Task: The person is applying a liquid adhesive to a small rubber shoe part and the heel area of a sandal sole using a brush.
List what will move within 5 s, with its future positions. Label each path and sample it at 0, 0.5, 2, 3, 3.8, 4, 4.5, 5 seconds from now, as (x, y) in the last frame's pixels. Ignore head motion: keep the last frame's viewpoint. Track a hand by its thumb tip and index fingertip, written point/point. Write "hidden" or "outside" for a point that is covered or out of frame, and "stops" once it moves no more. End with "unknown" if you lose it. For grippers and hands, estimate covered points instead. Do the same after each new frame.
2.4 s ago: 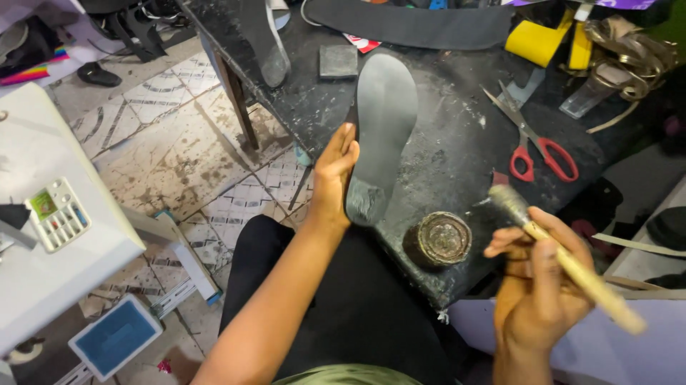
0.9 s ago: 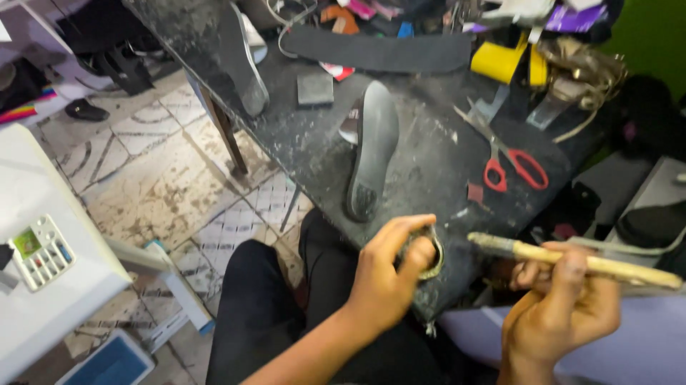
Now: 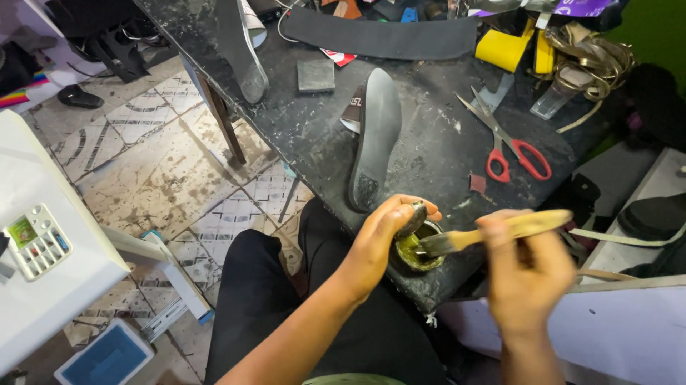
black sandal with grey sole: (373, 139) (373, 139) (375, 139) (300, 189) (295, 191) (293, 189) (281, 195) (294, 191)
wooden-handled glue brush: (493, 232) (496, 245) hidden (444, 302) (443, 298) (431, 301) (437, 285) (414, 309)
round glue tin lid: (411, 221) (411, 224) (415, 242) stops
left hand: (402, 209)/(430, 212) (404, 211)/(432, 213) (350, 107)/(381, 105) (244, 179)/(286, 156) (239, 187)/(270, 157) (238, 191)/(264, 159) (231, 195)/(257, 166) (239, 198)/(262, 169)
right hand: (480, 224)/(481, 226) (506, 215)/(507, 236) unknown

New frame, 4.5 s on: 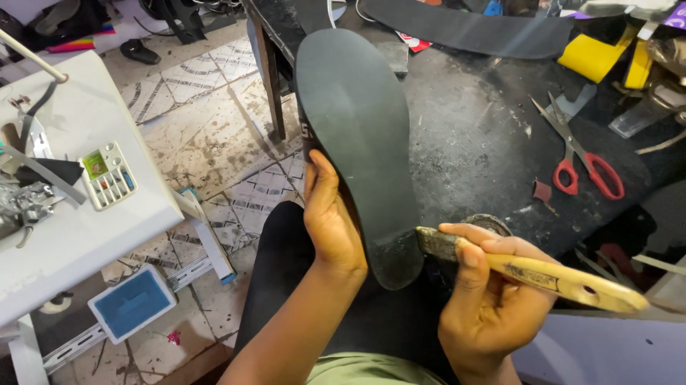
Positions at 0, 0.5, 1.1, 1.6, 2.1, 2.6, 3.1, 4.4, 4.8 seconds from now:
wooden-handled glue brush: (525, 268) (497, 287) (488, 288) (505, 276) (515, 272) (512, 281) (529, 259) (520, 258) (508, 266)
left hand: (318, 151)/(345, 126) (324, 155)/(347, 131) (322, 156)/(344, 136) (318, 161)/(339, 134) (315, 159)/(340, 131) (310, 153)/(340, 131) (317, 154)/(348, 134) (307, 153)/(334, 130) (304, 144)/(337, 126)
right hand: (458, 250)/(491, 243) (442, 260)/(477, 253) (436, 259)/(470, 249) (447, 250)/(475, 240) (448, 254)/(480, 247) (463, 259)/(485, 242) (464, 252)/(488, 238) (467, 247)/(489, 237) (456, 251)/(474, 241)

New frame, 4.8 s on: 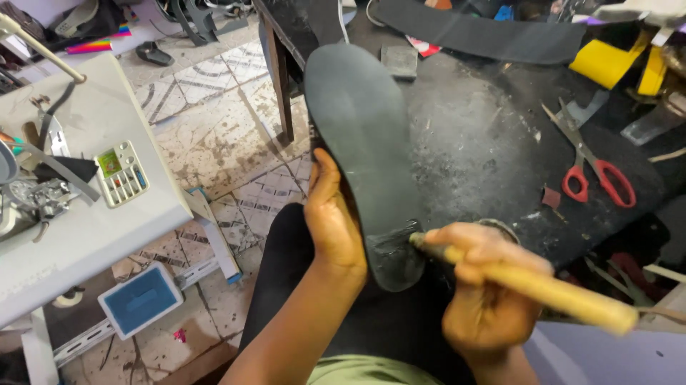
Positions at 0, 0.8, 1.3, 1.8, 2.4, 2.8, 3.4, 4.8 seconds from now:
black sandal with grey sole: (368, 167) (368, 170) (368, 176) (371, 172) (350, 168) (351, 173) (349, 174) (356, 169)
wooden-handled glue brush: (517, 279) (473, 315) (463, 312) (445, 306) (488, 280) (487, 273) (497, 297) (445, 318)
left hand: (316, 151)/(349, 134) (320, 152)/(351, 138) (320, 156)/(350, 140) (325, 151)/(354, 144) (304, 150)/(338, 135) (305, 155)/(334, 141) (299, 155)/(330, 138) (305, 150)/(338, 134)
right hand: (464, 262)/(483, 253) (431, 280)/(451, 272) (415, 286)/(432, 272) (403, 283)/(421, 270) (439, 269)/(458, 255) (435, 267)/(453, 254) (448, 284)/(468, 268) (412, 284)/(437, 277)

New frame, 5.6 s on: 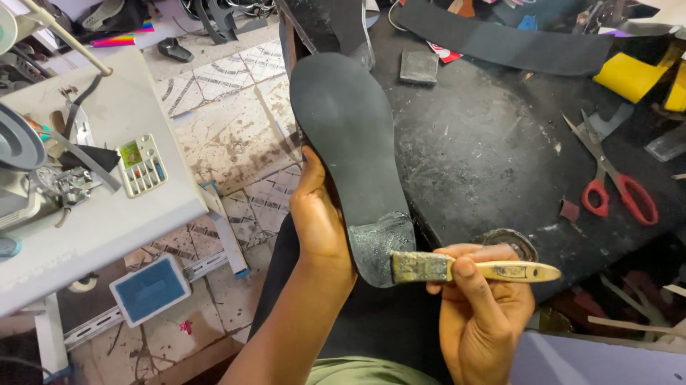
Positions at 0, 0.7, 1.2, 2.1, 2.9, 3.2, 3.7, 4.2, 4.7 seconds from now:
black sandal with grey sole: (355, 169) (346, 173) (347, 170) (357, 165) (349, 164) (341, 160) (344, 164) (364, 167) (371, 172)
wooden-handled glue brush: (474, 269) (467, 308) (498, 257) (549, 278) (490, 293) (479, 304) (505, 314) (527, 192) (545, 248)
left hand: (306, 147)/(347, 131) (299, 150)/(338, 137) (297, 149)/(339, 139) (305, 145)/(339, 134) (300, 143)/(334, 126) (296, 149)/(331, 139) (294, 156)/(323, 146) (315, 153)/(341, 141) (321, 155)/(352, 142)
right hand: (468, 261)/(467, 260) (449, 284)/(451, 311) (533, 255)/(494, 241) (485, 267)/(501, 241) (431, 292)/(438, 279) (422, 272)/(433, 276) (439, 283)/(441, 280) (467, 195)/(475, 199) (483, 226)/(489, 214)

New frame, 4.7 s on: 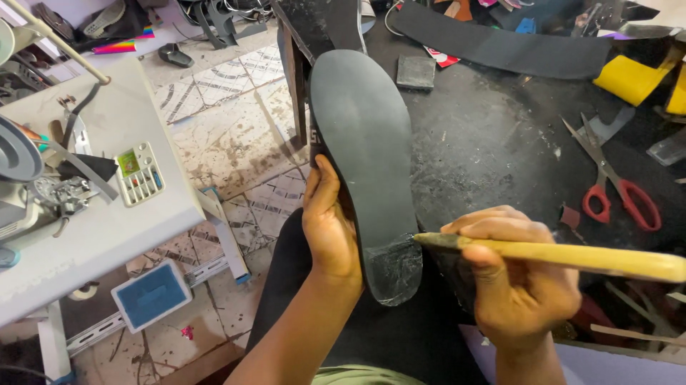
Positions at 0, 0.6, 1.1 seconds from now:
wooden-handled glue brush: (544, 253) (549, 264) (487, 314)
right hand: (481, 232)/(487, 219) (491, 253)/(485, 235) (428, 282)/(440, 259)

